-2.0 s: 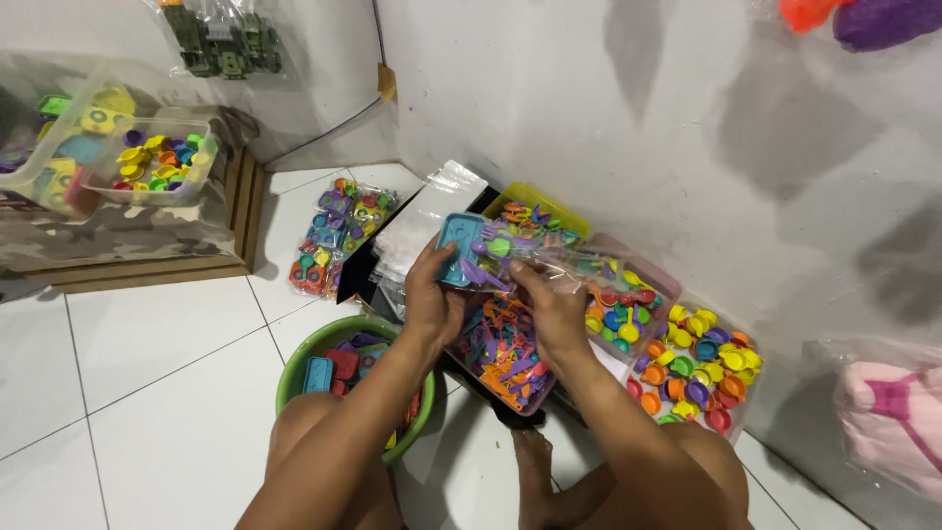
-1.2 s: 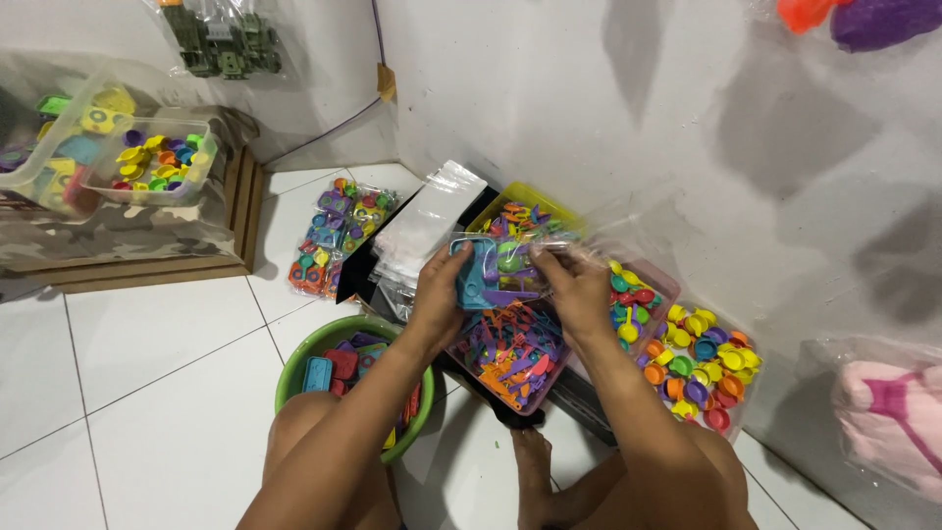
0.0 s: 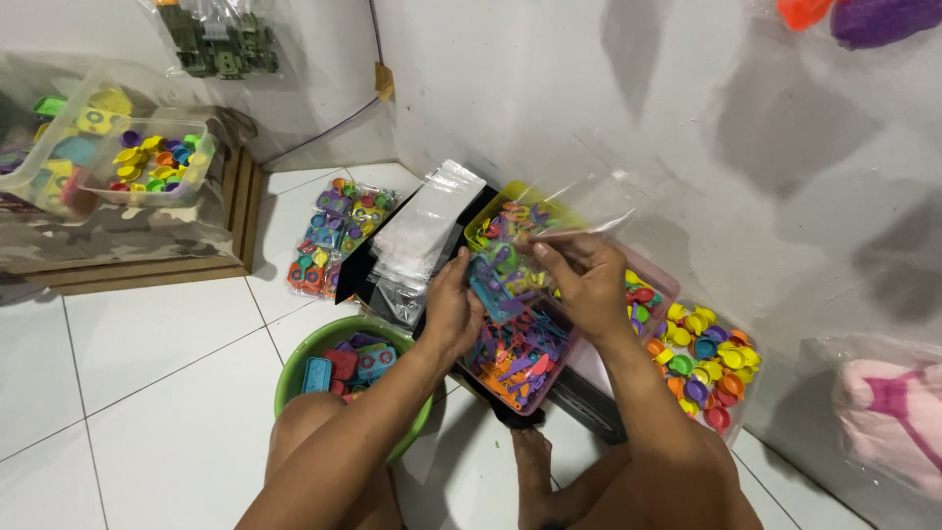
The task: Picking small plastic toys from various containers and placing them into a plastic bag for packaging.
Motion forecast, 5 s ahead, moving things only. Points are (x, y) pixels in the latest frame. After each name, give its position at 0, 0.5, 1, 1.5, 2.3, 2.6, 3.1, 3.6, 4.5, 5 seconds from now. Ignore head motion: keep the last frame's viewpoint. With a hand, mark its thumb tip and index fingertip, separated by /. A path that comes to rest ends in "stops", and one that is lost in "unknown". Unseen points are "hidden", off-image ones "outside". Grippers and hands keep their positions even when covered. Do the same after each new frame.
clear plastic bag with toy kitchen set: (542, 243) (530, 271) (549, 251) (547, 245) (552, 228) (550, 229) (550, 229) (547, 230) (546, 225) (549, 237)
left hand: (465, 251)/(473, 263) (501, 284)/(510, 298) (482, 253)/(537, 270) (540, 322)/(532, 292) (533, 319)/(528, 295) (528, 322)/(526, 298) (527, 316)/(526, 299) (521, 297)/(526, 286) (521, 307)/(525, 290) (520, 303)/(521, 299)
right hand: (526, 248)/(525, 242) (544, 271)/(555, 191) (559, 227)/(571, 229) (556, 236)/(561, 222) (522, 283)/(539, 235) (523, 274)/(543, 231) (520, 273)/(535, 234) (522, 274)/(541, 237) (529, 255)/(553, 234) (556, 233)/(557, 229)

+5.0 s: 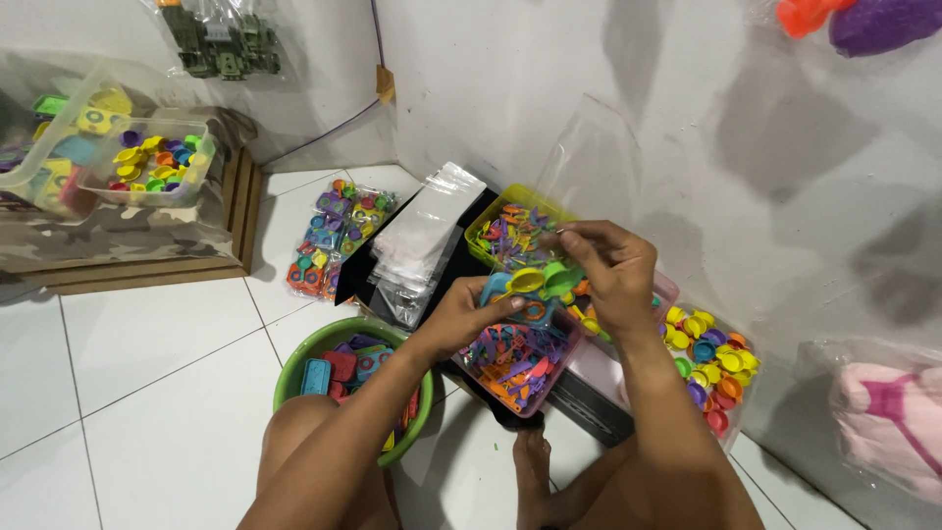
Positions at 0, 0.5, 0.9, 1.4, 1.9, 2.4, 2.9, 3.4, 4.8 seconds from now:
clear plastic bag with toy kitchen set: (552, 238) (542, 259) (537, 270) (516, 257) (471, 240) (473, 246) (486, 260) (528, 269) (521, 284)
yellow toy tongs: hidden hidden hidden hidden hidden hidden (569, 225) (593, 213) (562, 232)
left hand: (521, 304)/(522, 301) (520, 316)/(522, 282) (520, 327)/(523, 281) (501, 254)/(501, 240) (459, 232)/(456, 219) (458, 235)/(457, 226) (472, 246)/(470, 234) (508, 280)/(505, 266) (509, 279)/(510, 268)
right hand: (559, 235)/(560, 231) (552, 235)/(549, 212) (584, 220)/(573, 212) (588, 208)/(576, 187) (537, 277)/(519, 269) (556, 277)/(552, 271) (586, 219)/(585, 210) (610, 213)/(604, 201) (570, 249)/(575, 236)

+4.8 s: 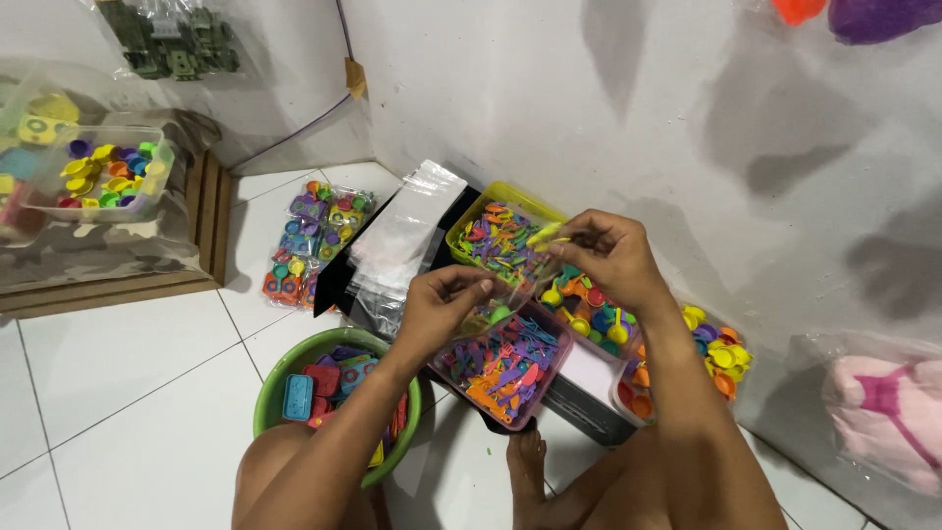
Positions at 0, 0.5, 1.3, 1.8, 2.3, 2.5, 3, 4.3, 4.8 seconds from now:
clear plastic bag with toy kitchen set: (505, 290) (506, 287) (493, 284) (490, 279) (486, 280) (484, 281) (486, 281) (496, 288) (484, 273)
yellow toy tongs: (545, 234) (531, 259) (503, 262) (493, 258) (484, 258) (484, 259) (487, 260) (495, 297) (476, 278)
left hand: (491, 286)/(493, 274) (491, 281)/(495, 268) (475, 264)/(477, 251) (470, 260)/(474, 249) (463, 255)/(465, 245) (464, 254)/(466, 244) (466, 255)/(468, 245) (476, 259)/(488, 247) (463, 261)/(468, 250)
right hand: (553, 251)/(558, 238) (549, 252)/(547, 244) (519, 275)/(521, 252) (502, 271)/(509, 249) (501, 266)/(504, 253) (500, 267)/(505, 254) (508, 264)/(509, 249) (506, 272)/(510, 255) (549, 222)/(551, 216)

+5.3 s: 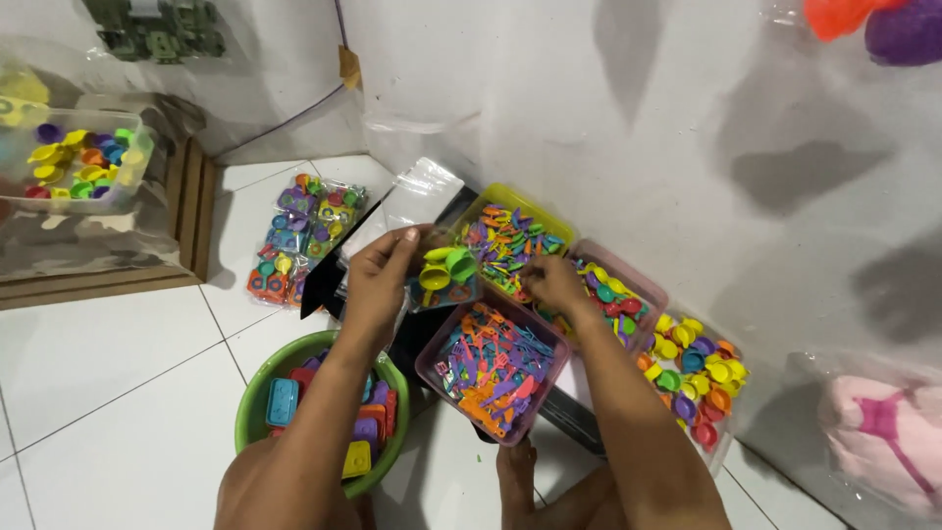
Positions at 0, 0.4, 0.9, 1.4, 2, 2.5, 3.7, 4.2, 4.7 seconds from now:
clear plastic bag with toy kitchen set: (439, 250) (446, 244) (459, 255) (476, 295) (477, 291) (440, 258) (452, 279) (490, 321) (515, 319)
yellow toy tongs: (439, 258) (440, 254) (457, 266) (472, 303) (467, 298) (436, 268) (448, 288) (477, 327) (484, 332)
green toy tongs: hidden hidden (550, 234) (583, 215) (600, 230) hidden hidden hidden hidden
blue toy tongs: hidden hidden hidden hidden hidden hidden (535, 221) (586, 218) (572, 248)
left hand: (414, 232)/(430, 226) (418, 230)/(434, 225) (438, 239)/(452, 235) (462, 273)/(469, 270) (462, 269)/(467, 267) (418, 241)/(433, 238) (434, 259)/(451, 258) (479, 303)/(486, 302) (495, 314)/(503, 313)
right hand: (524, 284)/(520, 280) (510, 277)/(506, 275) (558, 234)/(560, 229) (604, 209)/(606, 202) (619, 222)/(619, 217) (529, 271)/(524, 270) (543, 217)/(547, 204) (599, 211)/(604, 194) (586, 239)/(584, 225)

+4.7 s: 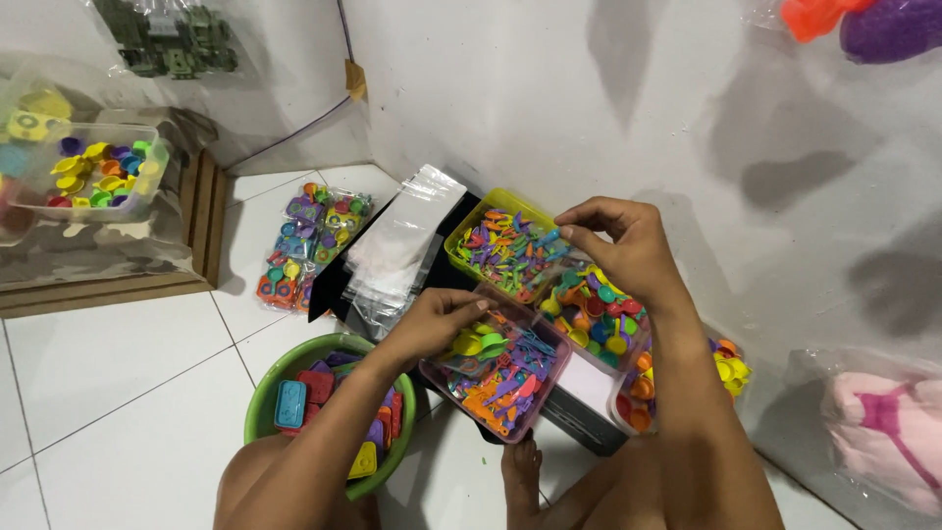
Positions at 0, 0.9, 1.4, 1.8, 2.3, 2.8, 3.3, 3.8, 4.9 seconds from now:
yellow toy tongs: (472, 325) (487, 332) (487, 320) (491, 315) stops
blue toy tongs: (552, 243) (537, 255) (517, 269) (502, 278) (487, 288) (491, 283) (490, 283) (481, 285) hidden
left hand: (482, 308)/(490, 309) (487, 304)/(499, 303) (481, 290)/(496, 288) (479, 276)/(496, 277) (469, 277)/(482, 278) (487, 315)/(492, 277) (480, 314)/(489, 281) (477, 312)/(488, 283) (483, 283)/(481, 280)
right hand: (564, 234)/(562, 221) (547, 246)/(540, 239) (531, 270)/(531, 226) (525, 253)/(523, 240) (505, 293)/(502, 269) (509, 279)/(510, 261) (503, 273)/(504, 254) (491, 278)/(495, 250) (503, 259)/(506, 246)

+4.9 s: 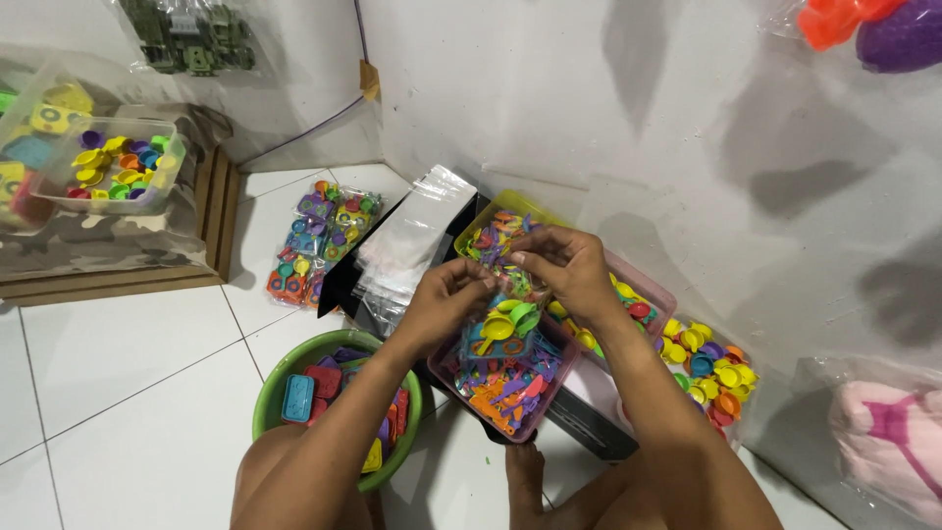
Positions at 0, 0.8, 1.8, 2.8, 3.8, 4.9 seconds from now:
clear plastic bag with toy kitchen set: (505, 297) (510, 283) (511, 285) (485, 255) (507, 275) (504, 281)
yellow toy tongs: (505, 308) (508, 292) (510, 291) (484, 267) (501, 284) (498, 277)
left hand: (494, 282)/(492, 279) (492, 274)/(499, 267) (487, 272)/(494, 266) (470, 259)/(474, 249) (479, 267)/(488, 262) (474, 262)/(476, 258)
right hand: (514, 258)/(518, 245) (527, 246)/(530, 238) (536, 244)/(539, 231) (662, 464)/(680, 451) (537, 272)/(538, 263) (545, 268)/(554, 246)

